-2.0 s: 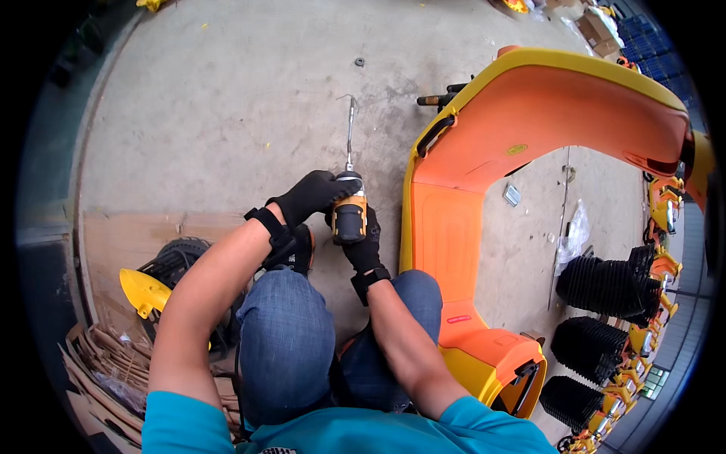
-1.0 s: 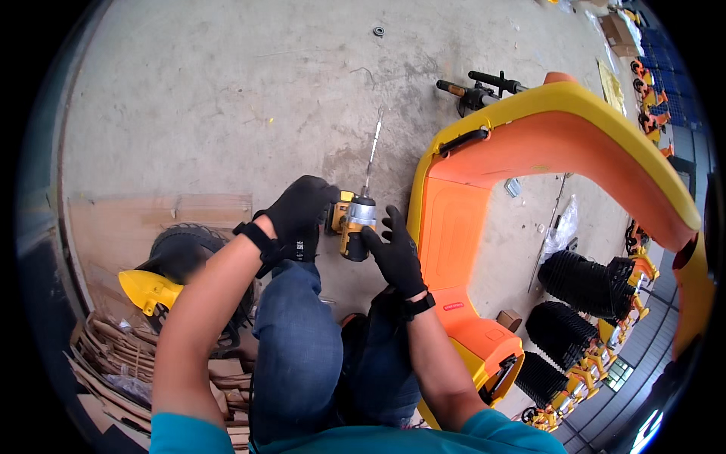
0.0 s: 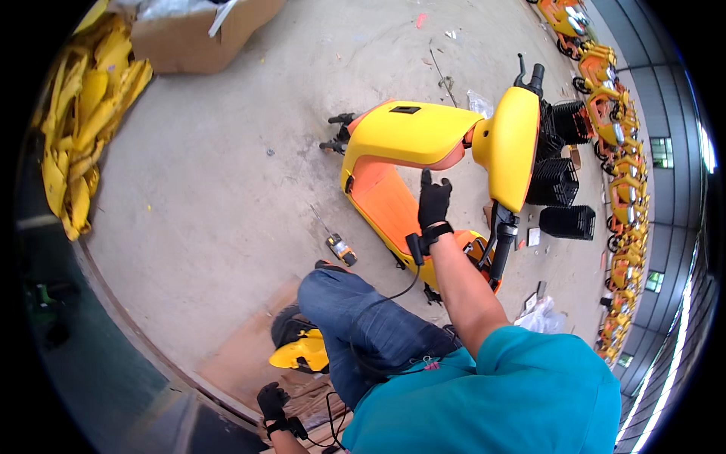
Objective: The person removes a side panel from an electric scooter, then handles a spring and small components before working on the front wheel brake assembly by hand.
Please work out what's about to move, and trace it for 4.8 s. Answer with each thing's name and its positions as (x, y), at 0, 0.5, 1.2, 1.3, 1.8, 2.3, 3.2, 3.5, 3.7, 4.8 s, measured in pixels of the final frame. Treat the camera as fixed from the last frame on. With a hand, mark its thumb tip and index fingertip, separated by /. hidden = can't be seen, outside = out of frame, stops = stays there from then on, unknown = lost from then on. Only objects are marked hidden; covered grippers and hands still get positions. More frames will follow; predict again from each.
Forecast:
left hand: (274, 385)/(276, 383) (177, 314)/(180, 315) (159, 90)/(162, 94) (166, 66)/(169, 69) outside outside (525, 92)/(528, 99) (524, 95)/(526, 102) (525, 101)/(526, 106) (534, 104)/(535, 114)
right hand: (425, 172)/(444, 180) (445, 146)/(466, 154) (457, 158)/(460, 177) (456, 160)/(461, 175) (450, 168)/(459, 185) (442, 156)/(456, 172) (432, 146)/(432, 158) (435, 139)/(430, 151) (438, 135)/(433, 151) (383, 149)/(379, 151)

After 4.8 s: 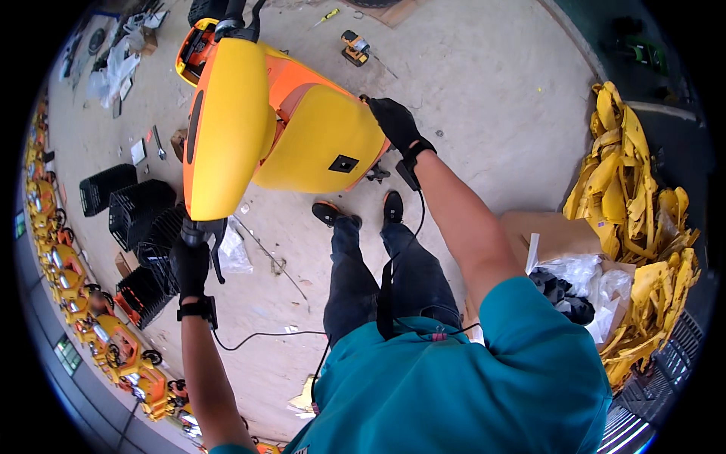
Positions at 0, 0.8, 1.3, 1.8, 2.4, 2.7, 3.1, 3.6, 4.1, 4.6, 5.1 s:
yellow scooter front panel with headlight: (323, 142) (323, 142) (323, 142) (323, 142) (323, 142) (321, 135) (319, 139) (339, 144) (361, 195) (421, 238) (425, 323)
left hand: (201, 242)/(196, 231) (202, 238)/(191, 231) (185, 242)/(180, 237) (168, 234)/(169, 233) (169, 236)/(169, 240) (165, 243)/(165, 244) (166, 241)/(161, 235) (184, 236)/(185, 232) (190, 240)/(185, 233) (206, 224)/(193, 217) (184, 305)/(179, 294)
right hand: (372, 106)/(371, 109) (339, 86)/(344, 90) (386, 162)/(377, 168) (385, 149)/(373, 147) (381, 139)/(373, 133) (381, 139)/(376, 134) (384, 136)/(376, 132) (409, 160)/(398, 151) (438, 201)/(428, 191) (482, 197)/(467, 185) (428, 214)/(426, 193)

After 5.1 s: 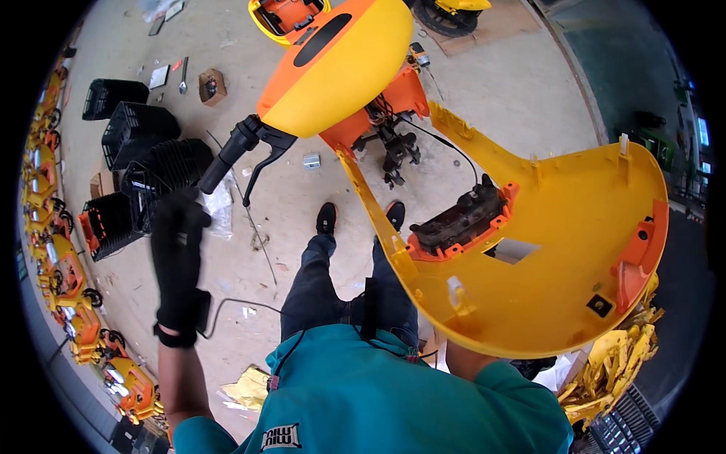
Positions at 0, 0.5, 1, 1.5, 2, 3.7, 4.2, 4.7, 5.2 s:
yellow scooter front panel with headlight: (539, 250) (549, 282) (595, 255) (605, 245) (618, 287) (629, 108) (567, 73) (533, 91) (528, 81)
left hand: (199, 215)/(198, 200) (400, 296)/(423, 271) (487, 321)/(495, 286) (531, 284)/(525, 256) (525, 282)/(513, 259) (570, 23)/(549, 47) (522, 30)/(550, 66) (462, 68)/(467, 81) (147, 87)/(171, 82)
right hand: (478, 206)/(473, 191) (505, 217)/(489, 202) (514, 206)/(496, 190) (542, 221)/(536, 208) (569, 253)/(594, 224) (497, 178)/(538, 165) (518, 188)/(530, 181) (519, 200)/(528, 192) (532, 186)/(534, 187)

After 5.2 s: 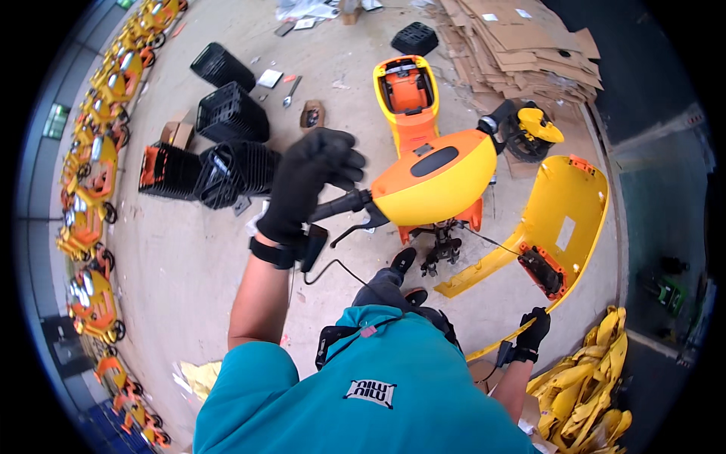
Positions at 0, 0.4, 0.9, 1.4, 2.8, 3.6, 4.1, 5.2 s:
yellow scooter front panel with headlight: (558, 233) (551, 230) (542, 237) (553, 244) (525, 241) (524, 248) (512, 246) (502, 242)
left hand: (341, 141)/(352, 145) (253, 249)/(261, 254) (293, 260)/(295, 267) (293, 154)/(287, 154) (412, 269)/(415, 263) (460, 251)/(469, 246) (457, 262)/(454, 257) (455, 248)/(475, 241)
right hand: (538, 309)/(539, 311) (538, 296)/(536, 300) (533, 301)/(531, 306) (533, 317)/(533, 323) (502, 312)/(505, 311) (489, 314)/(498, 316) (482, 295)/(495, 300) (469, 267)/(485, 279)

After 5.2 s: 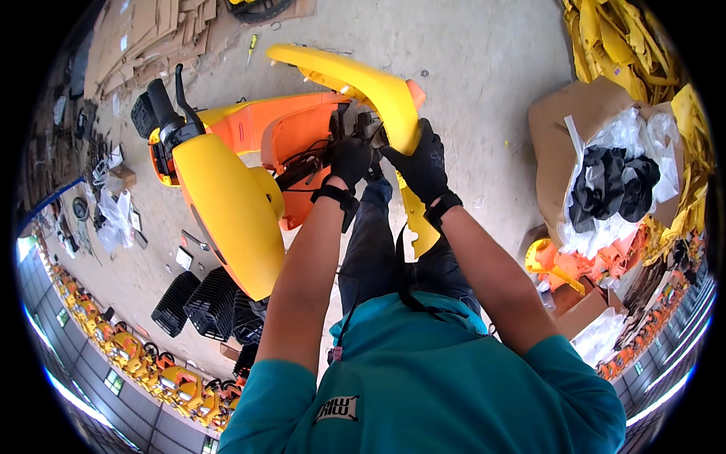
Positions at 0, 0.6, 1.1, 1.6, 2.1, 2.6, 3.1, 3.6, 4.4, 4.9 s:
yellow scooter front panel with headlight: (369, 91) (372, 95) (380, 102) (381, 98) hidden hidden hidden hidden (407, 81) (435, 57)
left hand: (367, 142)/(364, 114) (372, 158)/(370, 156) (374, 147)/(363, 118) (372, 155)/(372, 146) (370, 163)/(373, 158) (363, 165)/(361, 152) (350, 169)/(348, 162) (345, 167)/(352, 161) (425, 116)/(424, 116) (451, 128)/(445, 121)
right hand: (390, 152)/(416, 130) (379, 162)/(387, 139) (362, 193)/(367, 173) (405, 160)/(396, 160) unknown

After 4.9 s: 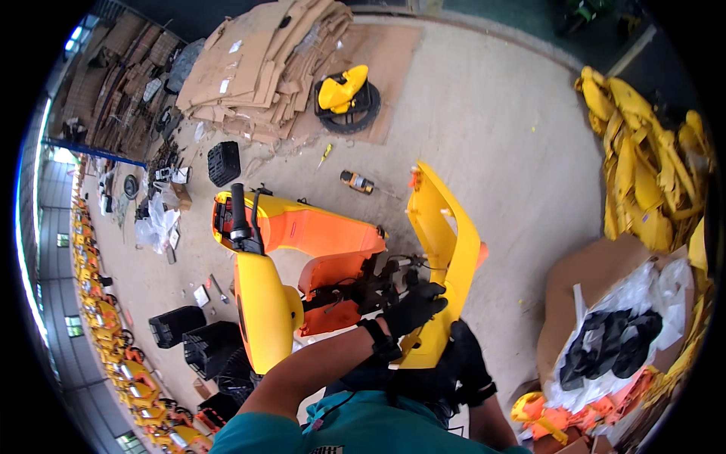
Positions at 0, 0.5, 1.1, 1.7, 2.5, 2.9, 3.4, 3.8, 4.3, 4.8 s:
yellow scooter front panel with headlight: (448, 244) (462, 206) (478, 87) (449, 44) outside outside outside (250, 31) (239, 40) (239, 40)
small metal pin: hidden hidden hidden hidden hidden hidden hidden (232, 76) (238, 78) (212, 86)
left hand: (444, 304)/(444, 295) (474, 258)/(470, 247) (488, 155)/(473, 145) (363, 192)/(366, 200) (317, 131)/(325, 136) (307, 145)/(313, 146) (253, 133)/(255, 137) (235, 95)/(233, 97) (242, 82)/(240, 83) (218, 88)/(220, 88)
right hand: (456, 320)/(442, 311) (475, 283)/(471, 272) (522, 149)/(521, 142) (488, 35)/(488, 41) outside outside outside (258, 53)/(262, 49) (233, 59)/(234, 57) (250, 64)/(249, 65)

